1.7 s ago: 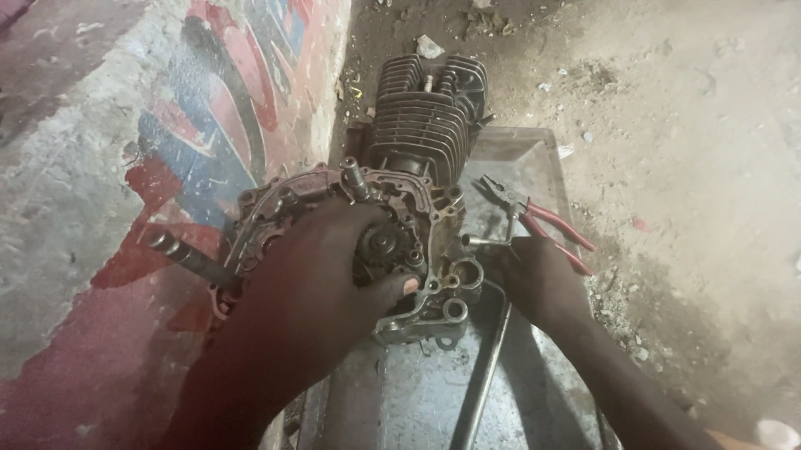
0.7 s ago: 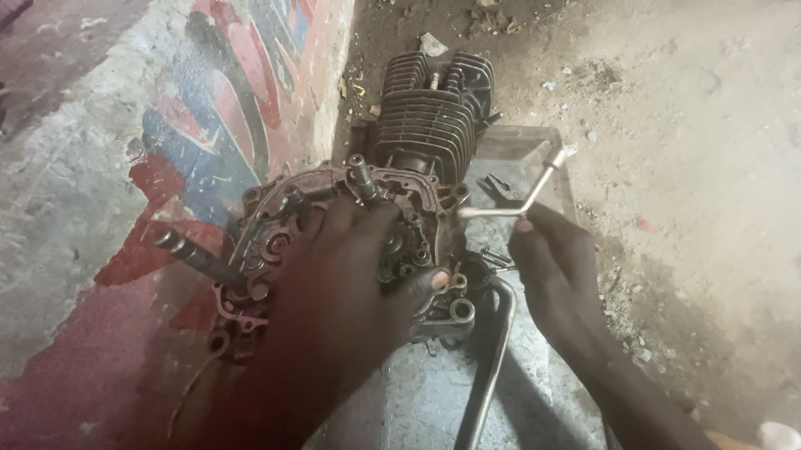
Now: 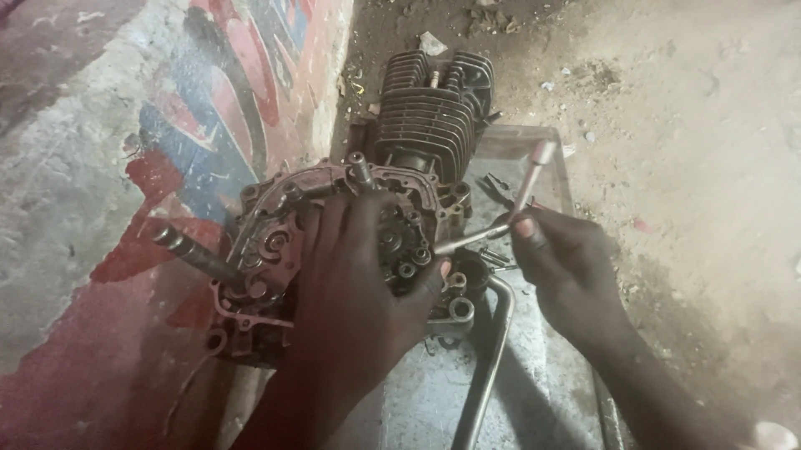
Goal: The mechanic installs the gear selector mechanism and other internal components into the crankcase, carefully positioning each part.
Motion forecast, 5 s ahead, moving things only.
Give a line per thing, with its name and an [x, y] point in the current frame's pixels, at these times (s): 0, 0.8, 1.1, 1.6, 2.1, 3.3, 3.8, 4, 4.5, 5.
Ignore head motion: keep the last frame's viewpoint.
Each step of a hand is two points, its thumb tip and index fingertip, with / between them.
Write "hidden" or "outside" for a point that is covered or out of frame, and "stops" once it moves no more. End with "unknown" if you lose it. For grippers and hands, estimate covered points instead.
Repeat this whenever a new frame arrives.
Y-shaped metal socket wrench: [512, 225] [532, 215] [550, 198] [537, 205] [511, 221] [501, 229] [562, 197] [462, 261] [543, 205] [498, 232]
left hand: [444, 270]/[401, 210] [417, 284]/[385, 200] [390, 268]/[386, 211] [378, 237]/[386, 212] [375, 243]/[383, 209] [375, 251]/[375, 208] [376, 253]/[380, 207] [383, 233]/[380, 207] [380, 247]/[381, 214] [382, 246]/[383, 211]
right hand: [521, 224]/[514, 266] [540, 216]/[533, 264] [556, 199]/[520, 232] [546, 203]/[510, 236] [522, 218]/[512, 266] [514, 228]/[512, 282] [574, 196]/[544, 239] [467, 255]/[450, 278] [553, 205]/[517, 237] [504, 228]/[492, 259]

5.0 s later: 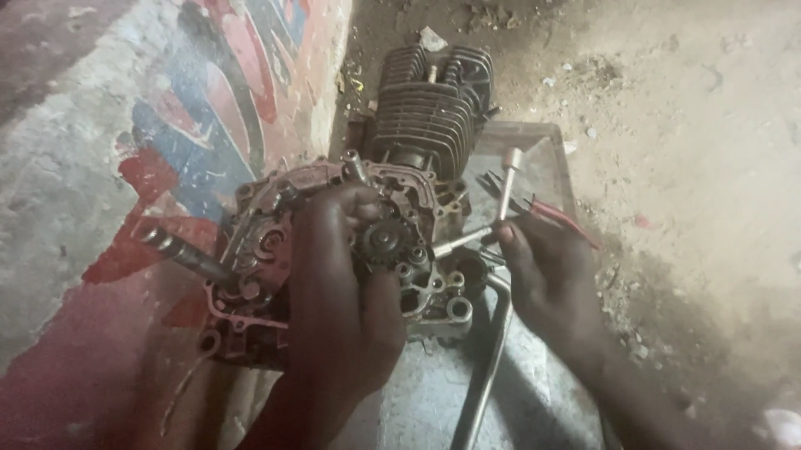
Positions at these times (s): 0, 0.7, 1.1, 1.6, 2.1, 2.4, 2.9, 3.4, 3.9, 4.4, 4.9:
Y-shaped metal socket wrench: [498, 226] [531, 197] [526, 202] [552, 189] [548, 183] [560, 185] [538, 193] [509, 215] [514, 217] [553, 194] [529, 201]
left hand: [380, 239]/[382, 204] [444, 258]/[379, 197] [451, 250]/[348, 166] [446, 253]/[361, 171] [444, 260]/[348, 165] [459, 254]/[366, 166] [455, 257]/[344, 165] [456, 256]/[355, 232] [446, 251]/[371, 244] [441, 257]/[376, 243] [440, 255]/[372, 235]
right hand: [504, 222]/[492, 253] [541, 199]/[509, 210] [531, 205]/[501, 218] [558, 193]/[521, 181] [552, 192]/[525, 236] [567, 189]/[523, 194] [543, 209]/[509, 210] [510, 219]/[482, 230] [516, 225]/[492, 252] [560, 201]/[513, 199] [535, 212]/[502, 223]

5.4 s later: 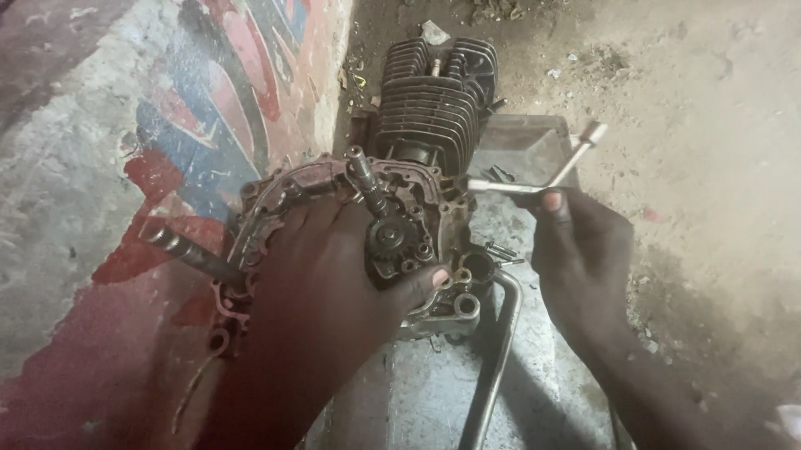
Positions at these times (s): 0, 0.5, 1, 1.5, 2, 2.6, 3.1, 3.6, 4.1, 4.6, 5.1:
Y-shaped metal socket wrench: [548, 190] [503, 210] [534, 200] [512, 208] [507, 216] [513, 213] [528, 201] [529, 202] [515, 210] stops
left hand: [444, 276]/[382, 254] [422, 284]/[386, 238] [424, 271]/[386, 237] [423, 277]/[366, 204] [425, 285]/[370, 238] [421, 280]/[371, 258] [434, 280]/[378, 236] [435, 271]/[385, 247] [431, 270]/[378, 254] [435, 275]/[383, 219] [433, 279]/[369, 229]
right hand: [551, 196]/[513, 199] [503, 216]/[487, 234] [543, 206]/[510, 221] [522, 212]/[491, 231] [511, 221]/[512, 270] [519, 218]/[510, 250] [532, 206]/[505, 224] [532, 207]/[507, 218] [516, 215]/[493, 225] [513, 214]/[491, 226] [512, 218]/[497, 245]

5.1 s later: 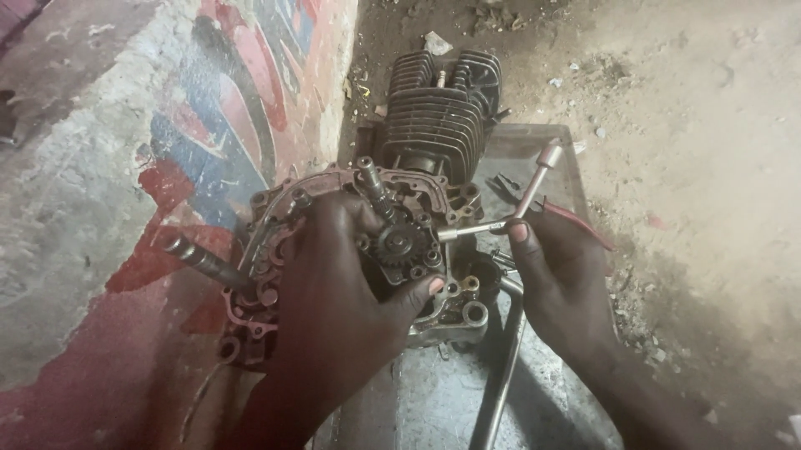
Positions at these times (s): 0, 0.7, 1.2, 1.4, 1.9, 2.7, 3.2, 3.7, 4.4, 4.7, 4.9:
Y-shaped metal socket wrench: [514, 221] [533, 209] [509, 222] [514, 218] [510, 220] [487, 243] [508, 228] [524, 216] [489, 239] [495, 212] [495, 212]
oil pump with toothed gear: [398, 245] [396, 244] [398, 242] [399, 242] [382, 233] [385, 255] [389, 254] [384, 257] [387, 254] [393, 250] [398, 250]
left hand: [437, 286]/[375, 237] [434, 289]/[381, 249] [437, 286]/[381, 254] [434, 285]/[381, 246] [410, 249]/[376, 219] [335, 199]/[387, 232] [357, 225]/[396, 227] [344, 230]/[395, 238] [352, 227]/[399, 239] [362, 221]/[405, 229] [367, 212]/[412, 226]
right hand: [516, 226]/[500, 253] [543, 214]/[504, 233] [512, 227]/[498, 263] [521, 223]/[493, 242] [512, 222]/[490, 236] [486, 256]/[464, 265] [515, 236]/[498, 242] [527, 225]/[524, 252] [514, 245]/[508, 253] [499, 244]/[494, 240] [442, 262]/[442, 246]

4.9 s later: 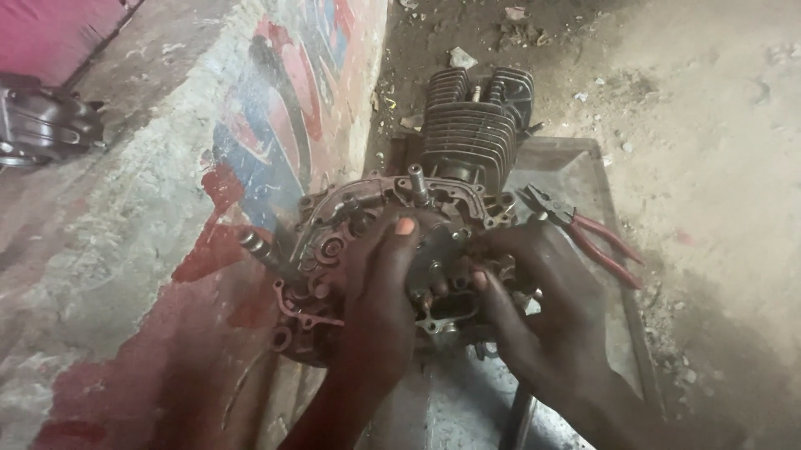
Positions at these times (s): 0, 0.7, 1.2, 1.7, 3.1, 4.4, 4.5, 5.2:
oil pump with toothed gear: [432, 256] [445, 246] [448, 250] [438, 255] [437, 250] [423, 251] stops
left hand: [404, 219]/[446, 234] [469, 292]/[432, 214] [479, 288]/[445, 224] [465, 293]/[442, 223] [458, 294]/[422, 226] [446, 291]/[419, 212] [438, 295]/[422, 216] [440, 294]/[424, 223]
right hand: [475, 269]/[473, 254] [471, 274]/[487, 241] [459, 278]/[474, 225] [448, 280]/[469, 257] [458, 279]/[469, 228] [445, 281]/[454, 247] [444, 280]/[441, 237] [445, 279]/[447, 235]

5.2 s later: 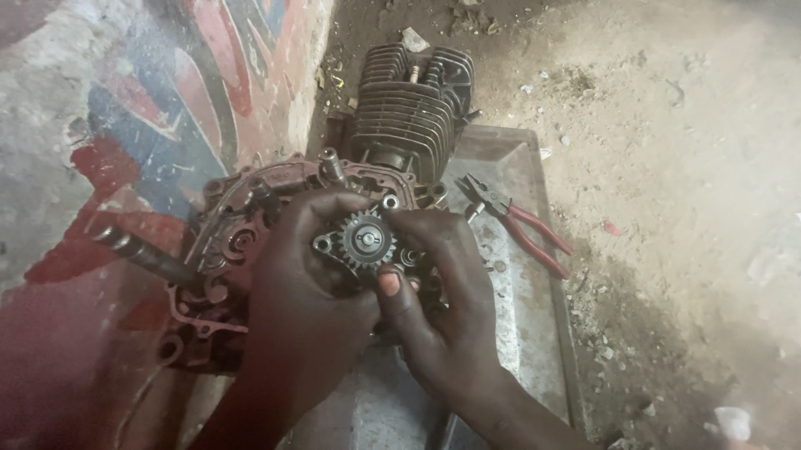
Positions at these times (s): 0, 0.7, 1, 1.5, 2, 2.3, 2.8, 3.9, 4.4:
oil pump with toothed gear: [368, 240] [377, 254] [380, 249] [384, 256] [385, 256] [386, 255] [393, 260] [413, 244] [410, 244]
left hand: [386, 286]/[369, 210] [400, 273]/[389, 229] [399, 288]/[382, 228] [402, 285]/[391, 221] [408, 293]/[402, 222] [403, 293]/[412, 215] [418, 301]/[395, 234] [424, 282]/[415, 223] [396, 291]/[396, 209]
right hand: [390, 271]/[393, 224] [397, 272]/[403, 252] [405, 275]/[413, 262] [405, 277]/[407, 254] [406, 278]/[411, 257] [401, 278]/[406, 239] [407, 280]/[424, 264] [442, 255]/[438, 241] [422, 275]/[437, 235]

